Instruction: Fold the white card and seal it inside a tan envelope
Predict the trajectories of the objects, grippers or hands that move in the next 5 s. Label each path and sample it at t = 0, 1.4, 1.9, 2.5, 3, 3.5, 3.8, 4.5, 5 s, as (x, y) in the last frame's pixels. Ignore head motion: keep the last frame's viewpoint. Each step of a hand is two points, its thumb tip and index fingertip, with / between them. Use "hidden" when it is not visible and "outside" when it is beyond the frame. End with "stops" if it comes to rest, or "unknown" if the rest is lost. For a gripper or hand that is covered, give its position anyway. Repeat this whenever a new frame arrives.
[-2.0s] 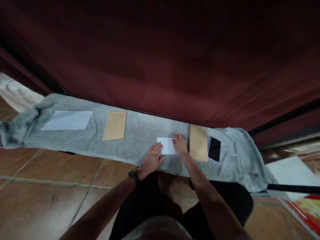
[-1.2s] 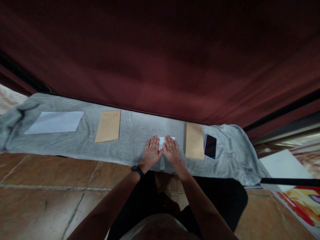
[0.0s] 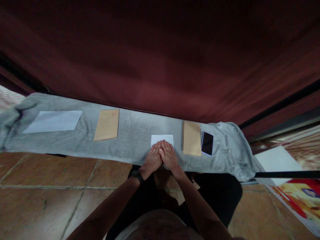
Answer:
left hand: (161, 155)/(164, 145) (163, 153)/(162, 143) (161, 151)/(158, 140) (165, 142)/(164, 137) (154, 141)/(158, 140) (155, 146)/(152, 138) (164, 149)/(162, 140) (157, 147)/(155, 138) (156, 147)/(155, 138)
right hand: (161, 151)/(161, 143) (164, 145)/(166, 137) (171, 144)/(174, 138) (166, 136)/(163, 134) (162, 148)/(160, 142) (161, 151)/(161, 144) (165, 150)/(164, 142) (162, 146)/(164, 138) (160, 147)/(162, 139)

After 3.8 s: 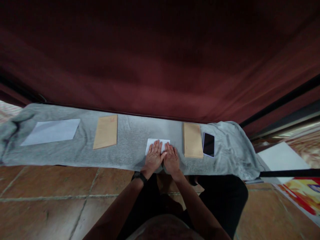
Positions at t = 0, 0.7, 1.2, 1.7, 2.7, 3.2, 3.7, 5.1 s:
tan envelope: (106, 131) (106, 131) (106, 131) (106, 131) (106, 131) (106, 132) hidden (148, 159)
left hand: (165, 153)/(163, 143) (159, 152)/(155, 142) (157, 151)/(156, 142) (152, 150)/(149, 141) (161, 150)/(160, 141) (104, 141)/(98, 139) unknown
right hand: (166, 155)/(165, 146) (164, 150)/(165, 142) (162, 151)/(163, 142) (166, 151)/(169, 143) (167, 166)/(161, 161) unknown

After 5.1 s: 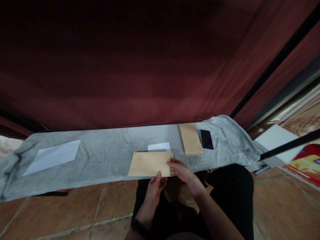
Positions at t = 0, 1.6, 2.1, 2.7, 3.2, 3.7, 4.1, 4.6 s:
folded white card: (159, 149) (159, 149) (159, 149) (159, 149) (159, 151) (158, 145) (167, 154) (168, 147)
tan envelope: (150, 164) (173, 218) (172, 218) (146, 188) (132, 189) (133, 188) (135, 186) (136, 170)
left hand: (162, 171)/(162, 178) (171, 227)/(183, 213) (160, 231)/(176, 213) (142, 196)/(143, 178) (130, 198)/(119, 184) (130, 198)/(118, 183) (134, 194)/(125, 178) (138, 178)/(134, 160)

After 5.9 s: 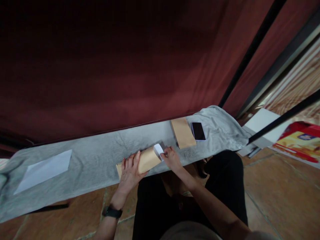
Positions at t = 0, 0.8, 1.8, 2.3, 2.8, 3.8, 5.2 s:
tan envelope: (142, 163) (144, 162) (149, 141) (149, 142) stops
left hand: (146, 169)/(139, 152) (149, 167)/(145, 150) (153, 154)/(151, 151) (145, 156)/(145, 149) (141, 162)/(149, 156) (154, 137)/(155, 131) (158, 162)/(161, 153)
right hand: (163, 155)/(163, 156) (163, 157)/(162, 157) (159, 151)/(159, 151) (162, 153)/(159, 149) (161, 155)/(158, 151) (161, 153)/(157, 151) (150, 141)/(149, 134)

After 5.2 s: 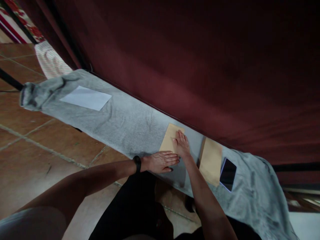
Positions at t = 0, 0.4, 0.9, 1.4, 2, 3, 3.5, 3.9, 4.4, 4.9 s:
left hand: (172, 171)/(180, 164) (171, 172)/(179, 165) (170, 172)/(178, 166) (169, 169)/(176, 163) (169, 167)/(176, 163) (169, 166)/(175, 163) (168, 162)/(172, 158) (168, 157)/(171, 156) (167, 157)/(171, 155) (182, 158)/(183, 150)
right hand: (174, 140)/(177, 132) (174, 146)/(176, 138) (173, 154)/(171, 146) (177, 140)/(180, 133) (169, 138)/(170, 130) (174, 137)/(179, 131) (175, 150)/(177, 142) (179, 160)/(177, 152) (166, 168)/(168, 159) (169, 170)/(169, 162)

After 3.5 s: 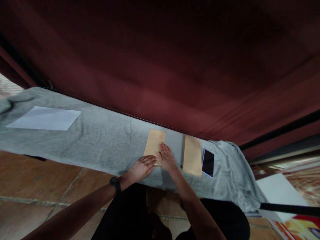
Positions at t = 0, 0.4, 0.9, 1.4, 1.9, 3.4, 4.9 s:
tan envelope: (154, 147) (154, 147) (154, 147) (154, 147) (154, 147) (166, 142) (158, 149)
left hand: (154, 167)/(157, 162) (152, 163)/(156, 161) (151, 162)/(155, 160) (166, 160)/(167, 152) (166, 146)/(167, 138) (161, 155)/(159, 148) (169, 143)/(171, 136)
right hand: (159, 154)/(160, 146) (164, 162)/(161, 156) (152, 174)/(153, 165) (155, 175)/(155, 167) (156, 173)/(155, 164) (163, 159)/(160, 163) (162, 174)/(160, 165)

